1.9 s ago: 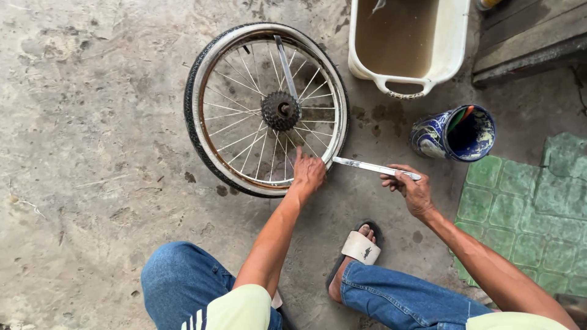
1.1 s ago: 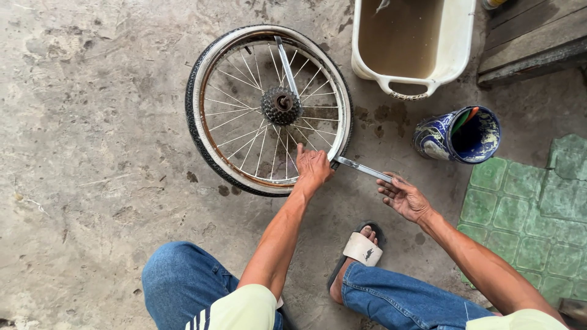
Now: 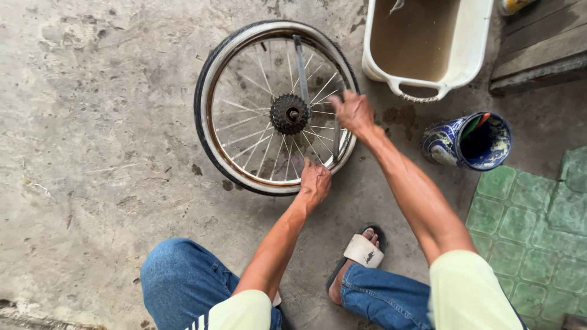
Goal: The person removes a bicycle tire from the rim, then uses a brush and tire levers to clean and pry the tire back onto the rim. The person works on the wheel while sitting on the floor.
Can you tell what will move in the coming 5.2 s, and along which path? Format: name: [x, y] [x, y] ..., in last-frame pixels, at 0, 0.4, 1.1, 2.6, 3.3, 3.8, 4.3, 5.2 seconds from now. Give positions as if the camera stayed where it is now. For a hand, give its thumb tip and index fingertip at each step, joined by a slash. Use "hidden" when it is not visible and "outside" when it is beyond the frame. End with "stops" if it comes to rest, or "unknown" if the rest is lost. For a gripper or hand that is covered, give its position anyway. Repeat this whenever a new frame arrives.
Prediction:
flat metal tire lever: [338, 136] [385, 139] [388, 161] [334, 136] [391, 156] [386, 170] [378, 171] [355, 89]
left hand: [327, 183]/[321, 178] [316, 188]/[309, 183] [335, 159]/[329, 155] [323, 186]/[320, 163] [336, 173]/[329, 159] [335, 168]/[331, 155] [331, 177]/[325, 160] [322, 189]/[323, 161]
right hand: [328, 96]/[344, 103] [402, 124]/[394, 129] [411, 168]/[401, 162] [318, 111]/[335, 116] [410, 155]/[401, 150] [402, 171]/[393, 166] [392, 173]/[382, 168] [346, 105]/[361, 113]

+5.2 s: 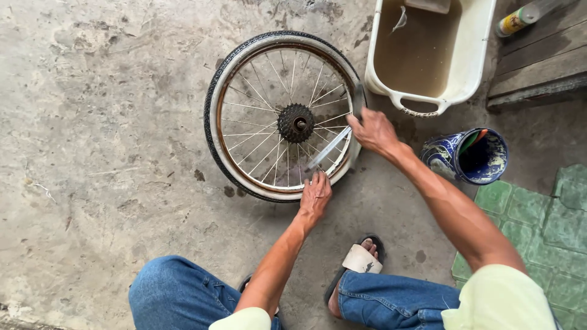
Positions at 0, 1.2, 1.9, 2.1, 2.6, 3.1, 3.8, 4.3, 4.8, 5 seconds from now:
bicycle wheel with tire: [284, 116] [291, 115] [283, 111] [283, 113] [284, 114] [285, 117] [285, 122] [268, 119] [274, 124] [275, 124]
flat metal tire lever: [359, 103] [378, 195] stops
flat metal tire lever: [329, 149] [350, 129] [387, 151] stops
left hand: [321, 198]/[324, 171] [314, 197]/[316, 183] [257, 178]/[258, 167] [260, 182]/[257, 163] [300, 174]/[281, 160] [319, 178]/[318, 172] [318, 181]/[315, 176] [307, 176]/[305, 174] [317, 176]/[315, 177] [318, 176]/[316, 178]
right hand: [348, 117]/[362, 126] [360, 141]/[362, 135] [355, 145]/[340, 135] [347, 159]/[334, 147] [332, 174]/[333, 168] [336, 191]/[336, 175] [340, 184]/[340, 179] [338, 177]/[329, 168] [347, 178]/[339, 165] [347, 171]/[341, 165]

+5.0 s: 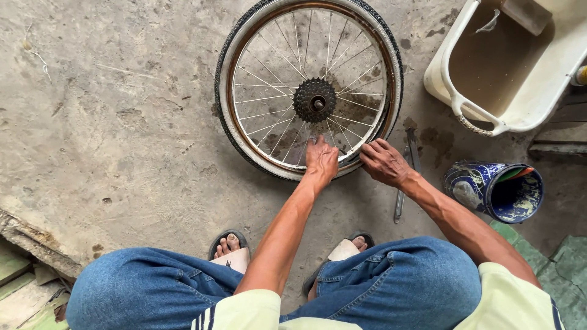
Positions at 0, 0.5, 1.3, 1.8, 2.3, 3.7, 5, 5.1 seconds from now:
bicycle wheel with tire: [309, 89] [312, 89] [317, 85] [318, 87] [321, 89] [316, 86] stops
left hand: [332, 159]/[328, 161] [332, 158]/[330, 160] [333, 159]/[332, 158] [333, 159]/[333, 159] [331, 163]/[331, 159] [329, 157]/[328, 156] [334, 155]/[337, 151] [335, 153]/[337, 152]
right hand: [365, 163]/[362, 155] [365, 165]/[360, 158] [365, 168]/[344, 148] [362, 169]/[344, 150] [365, 173]/[359, 166] [358, 169]/[354, 162] [356, 175]/[353, 163] [355, 176]/[353, 162]

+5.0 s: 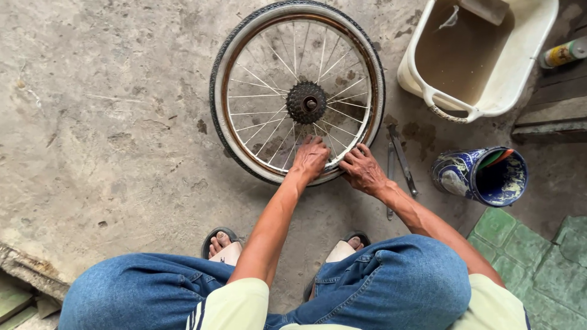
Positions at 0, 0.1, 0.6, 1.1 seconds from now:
left hand: [323, 160]/[325, 156] [323, 157]/[325, 156] [330, 164]/[324, 158] [332, 169]/[326, 152]
right hand: [345, 177]/[341, 165] [344, 177]/[340, 164] [376, 175]/[385, 162] [356, 149]/[365, 126]

